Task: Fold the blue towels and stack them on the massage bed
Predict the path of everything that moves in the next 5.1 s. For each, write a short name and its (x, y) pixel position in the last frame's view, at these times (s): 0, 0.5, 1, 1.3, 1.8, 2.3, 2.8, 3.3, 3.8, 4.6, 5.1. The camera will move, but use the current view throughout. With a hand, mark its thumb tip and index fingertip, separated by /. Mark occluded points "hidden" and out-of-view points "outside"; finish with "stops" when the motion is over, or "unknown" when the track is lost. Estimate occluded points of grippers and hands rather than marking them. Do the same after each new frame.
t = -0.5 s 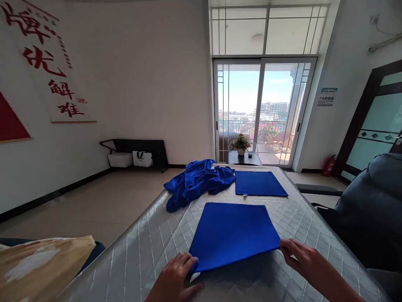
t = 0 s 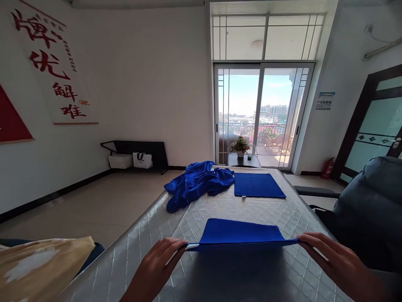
blue towel: (242, 234) (276, 239) (263, 156) (257, 181) (257, 182) (257, 183) stops
blue towel: hidden hidden hidden hidden hidden hidden (195, 180) (234, 259) (252, 267) (241, 257) (239, 254)
left hand: (183, 251)/(189, 243) (224, 193)/(225, 193) (237, 150)/(237, 150) (239, 187)/(241, 189) (239, 192)/(239, 194) (231, 189)/(233, 187) (202, 167)/(204, 167) (235, 202)/(234, 210) (224, 248)/(223, 244) (222, 231)/(224, 226) (208, 221)/(205, 218)
right hand: (307, 255)/(298, 238) (327, 205)/(321, 200) (292, 147)/(292, 148) (281, 186)/(280, 187) (283, 195)/(281, 195) (283, 196)/(282, 194) (285, 194)/(286, 194) (243, 225)/(238, 212) (266, 233)/(269, 232) (267, 231)/(264, 220) (263, 235)/(260, 233)

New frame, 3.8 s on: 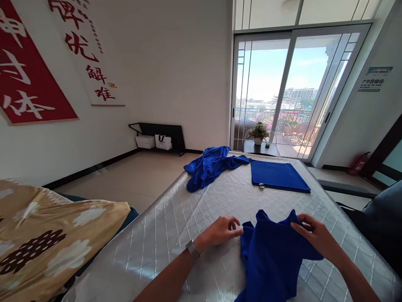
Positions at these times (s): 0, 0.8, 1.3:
blue towel: (273, 256) (264, 245) (260, 242)
left hand: (244, 232)/(242, 228) (244, 217)/(245, 212) (230, 206)/(226, 202)
right hand: (291, 225)/(293, 224) (292, 224)/(289, 213) (287, 226)/(283, 224)

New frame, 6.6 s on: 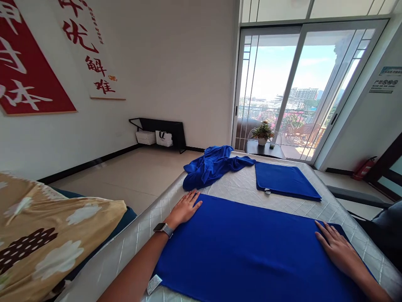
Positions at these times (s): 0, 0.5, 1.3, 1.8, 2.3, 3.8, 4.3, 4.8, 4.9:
blue towel: (254, 247) (262, 254) stops
left hand: (201, 202)/(200, 192) (207, 205)/(207, 195) stops
right hand: (322, 239)/(317, 226) (229, 219)/(228, 208) (328, 238)/(328, 225) (255, 217)/(257, 205) (277, 226)/(278, 213) (308, 231)/(309, 219) (327, 234)/(331, 224) (290, 222)/(288, 210) (257, 216)/(258, 205)

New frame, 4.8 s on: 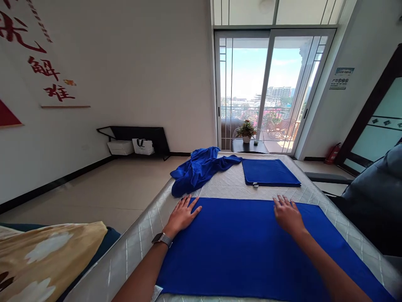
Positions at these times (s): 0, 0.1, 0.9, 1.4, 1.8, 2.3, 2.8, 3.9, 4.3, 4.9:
right hand: (276, 208)/(274, 198) (248, 209)/(247, 198) (309, 211)/(310, 202) (314, 205)/(312, 204) (293, 208)/(291, 198) (203, 257)/(212, 230) (316, 272)/(308, 252) (312, 244)/(313, 227) (294, 223)/(291, 209) (309, 211)/(311, 203)

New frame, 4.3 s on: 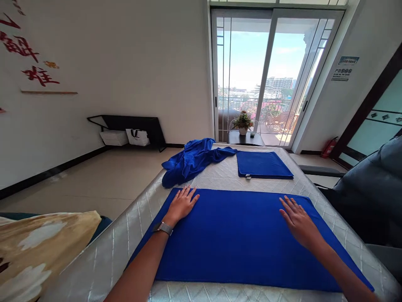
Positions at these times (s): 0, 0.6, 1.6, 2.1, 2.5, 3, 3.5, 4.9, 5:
left hand: (197, 196)/(196, 187) (181, 194)/(183, 187) (179, 195)/(184, 190) (180, 194)/(184, 189) (181, 193)/(184, 188) (182, 193)/(183, 188) (183, 194)/(182, 188) stops
right hand: (283, 215)/(281, 201) (299, 204)/(302, 195) (179, 205)/(187, 193) (255, 202)/(258, 192) (304, 204)/(308, 197) (270, 202)/(270, 193) (245, 207)/(245, 196) (237, 207)/(238, 195) (257, 205)/(257, 194)

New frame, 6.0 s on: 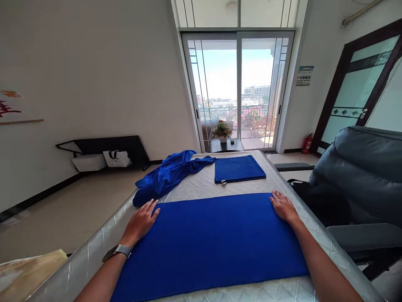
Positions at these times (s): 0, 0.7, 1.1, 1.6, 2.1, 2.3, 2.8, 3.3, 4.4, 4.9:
blue towel: (217, 238) (217, 238) (215, 233) (212, 235) (213, 247) (212, 246) (187, 250) (192, 249) (177, 197) (196, 269)
left hand: (160, 211)/(159, 203) (333, 294)/(316, 268) (317, 267)/(312, 262) (320, 268)/(312, 260) (328, 251)/(315, 251) (263, 256)/(254, 261) outside outside/(105, 301) outside/(24, 198) outside
right hand: (271, 199)/(271, 192) (287, 190)/(281, 190) (282, 194)/(279, 193) (276, 191)/(278, 192) (281, 174)/(283, 175) (255, 170)/(254, 171) (162, 198)/(157, 198) (157, 211)/(155, 211) (210, 154)/(210, 147) (273, 199)/(272, 181)

